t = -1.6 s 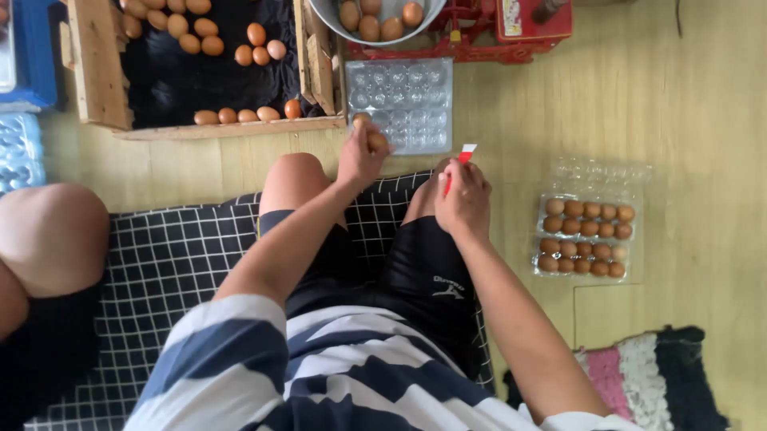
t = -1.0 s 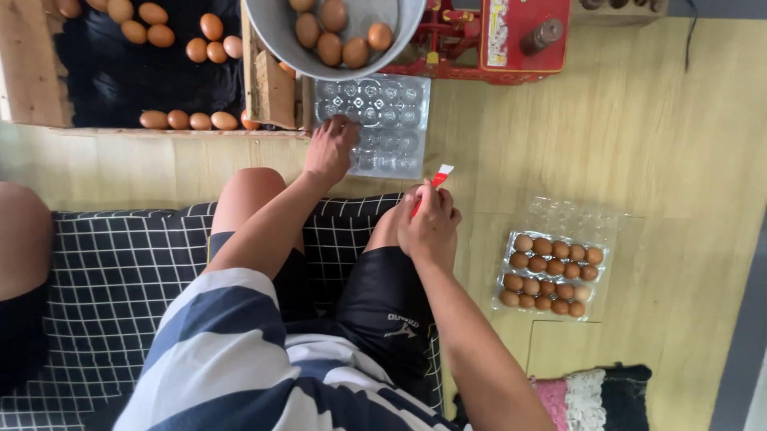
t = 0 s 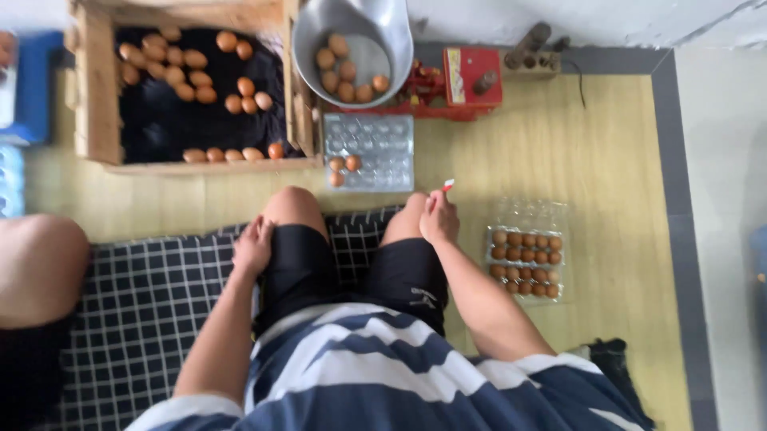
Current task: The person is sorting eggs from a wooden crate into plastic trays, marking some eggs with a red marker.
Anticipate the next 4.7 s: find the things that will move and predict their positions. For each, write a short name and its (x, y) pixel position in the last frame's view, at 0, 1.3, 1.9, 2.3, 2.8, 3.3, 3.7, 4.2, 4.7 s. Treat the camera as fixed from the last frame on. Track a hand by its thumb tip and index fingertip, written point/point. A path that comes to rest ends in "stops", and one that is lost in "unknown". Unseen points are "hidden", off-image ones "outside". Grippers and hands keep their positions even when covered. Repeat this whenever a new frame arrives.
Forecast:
red brush with white tip: (446, 189) (426, 212) (428, 188) (433, 187) (420, 211) (366, 238) stops
brown egg: (380, 84) (380, 84) (369, 126) (358, 163) (339, 237) stops
left hand: (270, 221)/(261, 217) (362, 89)/(368, 81) (380, 83)/(375, 81) (372, 165)/(371, 163) (345, 242)/(341, 225) (335, 223)/(345, 230) (342, 225)/(347, 233) (341, 225)/(346, 233) (348, 222)/(350, 231)
right hand: (431, 198)/(431, 199) (410, 227)/(415, 216) (408, 200)/(414, 204) (411, 199)/(416, 201) (414, 220)/(407, 204) (388, 227)/(369, 225) (382, 227)/(368, 231) stops

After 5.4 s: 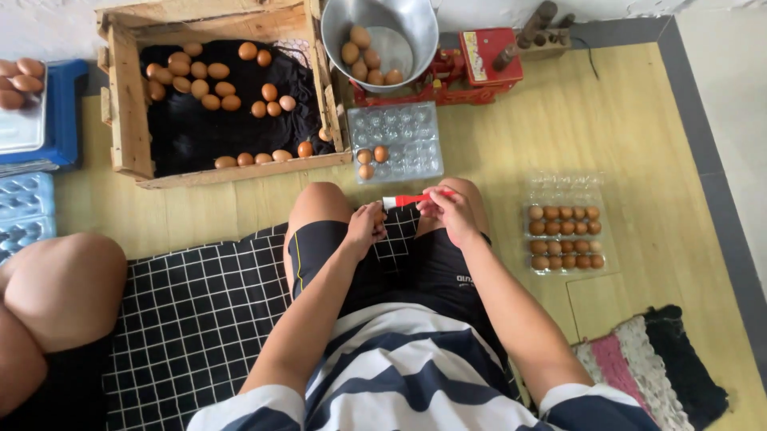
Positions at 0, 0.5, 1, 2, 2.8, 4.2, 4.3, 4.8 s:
red brush with white tip: (412, 199) (407, 202) (411, 205) (405, 200) (405, 213) (407, 193) stops
left hand: (380, 204)/(382, 208) (377, 197)/(382, 204) (376, 196)/(383, 202) (378, 198)/(383, 207) (375, 197)/(387, 206) (376, 188)/(384, 200) (374, 189)/(382, 199) (370, 194)/(379, 202)
right hand: (431, 192)/(424, 190) (421, 192)/(415, 193) (424, 190)/(417, 194) (422, 189)/(415, 191) (420, 206)/(411, 205) (422, 183)/(413, 185) stops

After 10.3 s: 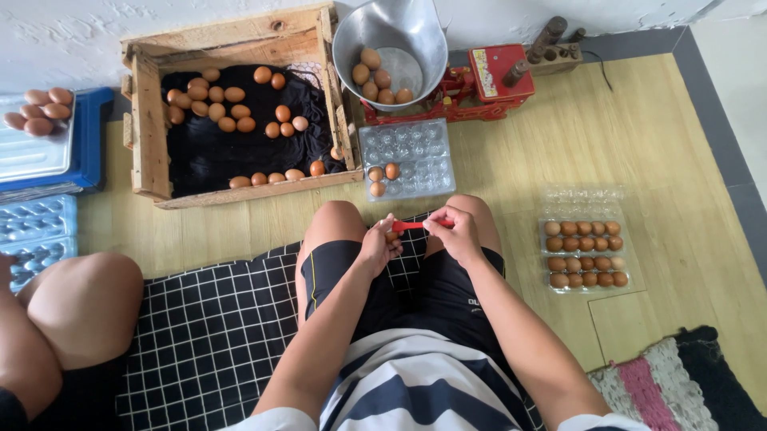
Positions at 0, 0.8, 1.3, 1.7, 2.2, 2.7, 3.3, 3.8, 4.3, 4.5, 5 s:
red brush with white tip: (415, 225) (415, 239) (422, 239) (421, 238) (424, 234) (421, 237) (414, 232) stops
right hand: (425, 222)/(427, 220) (427, 239)/(437, 245) (430, 239)/(448, 246) (427, 237)/(448, 247) (431, 232)/(452, 243) (425, 232)/(447, 244) (420, 231)/(442, 242) (417, 225)/(433, 235) (418, 225)/(435, 235) stops

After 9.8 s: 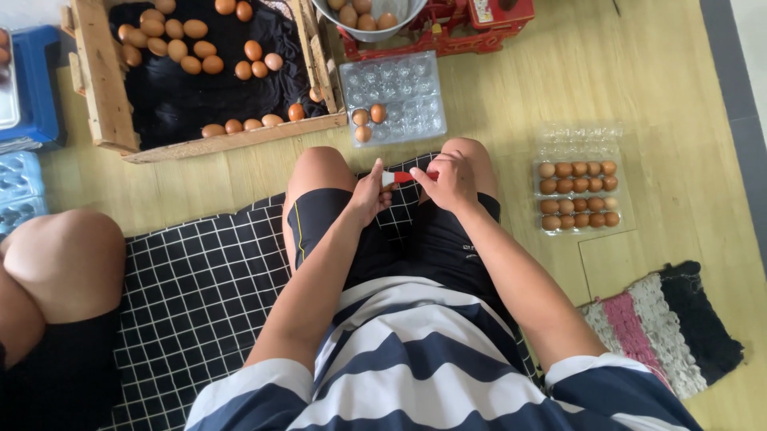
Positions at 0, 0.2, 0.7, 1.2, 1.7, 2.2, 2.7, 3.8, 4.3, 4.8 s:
red brush with white tip: (406, 177) (406, 179) (409, 165) (410, 157) (407, 149) (396, 152) (371, 146) (400, 163) stops
brown egg: (383, 183) (382, 183) (382, 176) (381, 171) (387, 174) (381, 171) (361, 170) (379, 173) stops
left hand: (380, 159)/(390, 177) (380, 158)/(392, 173) (372, 158)/(387, 171) (374, 155)/(387, 167) (378, 156)/(390, 166) (376, 154)/(388, 161) (351, 150)/(365, 158) (372, 155)/(385, 168) (366, 156)/(378, 162) (366, 153)/(382, 158)
right hand: (410, 171)/(430, 182) (411, 173)/(431, 181) (414, 161)/(439, 169) (413, 149)/(436, 161) (414, 139)/(439, 156) (402, 141)/(428, 152) (375, 138)/(398, 149) (403, 161)/(427, 174) stops

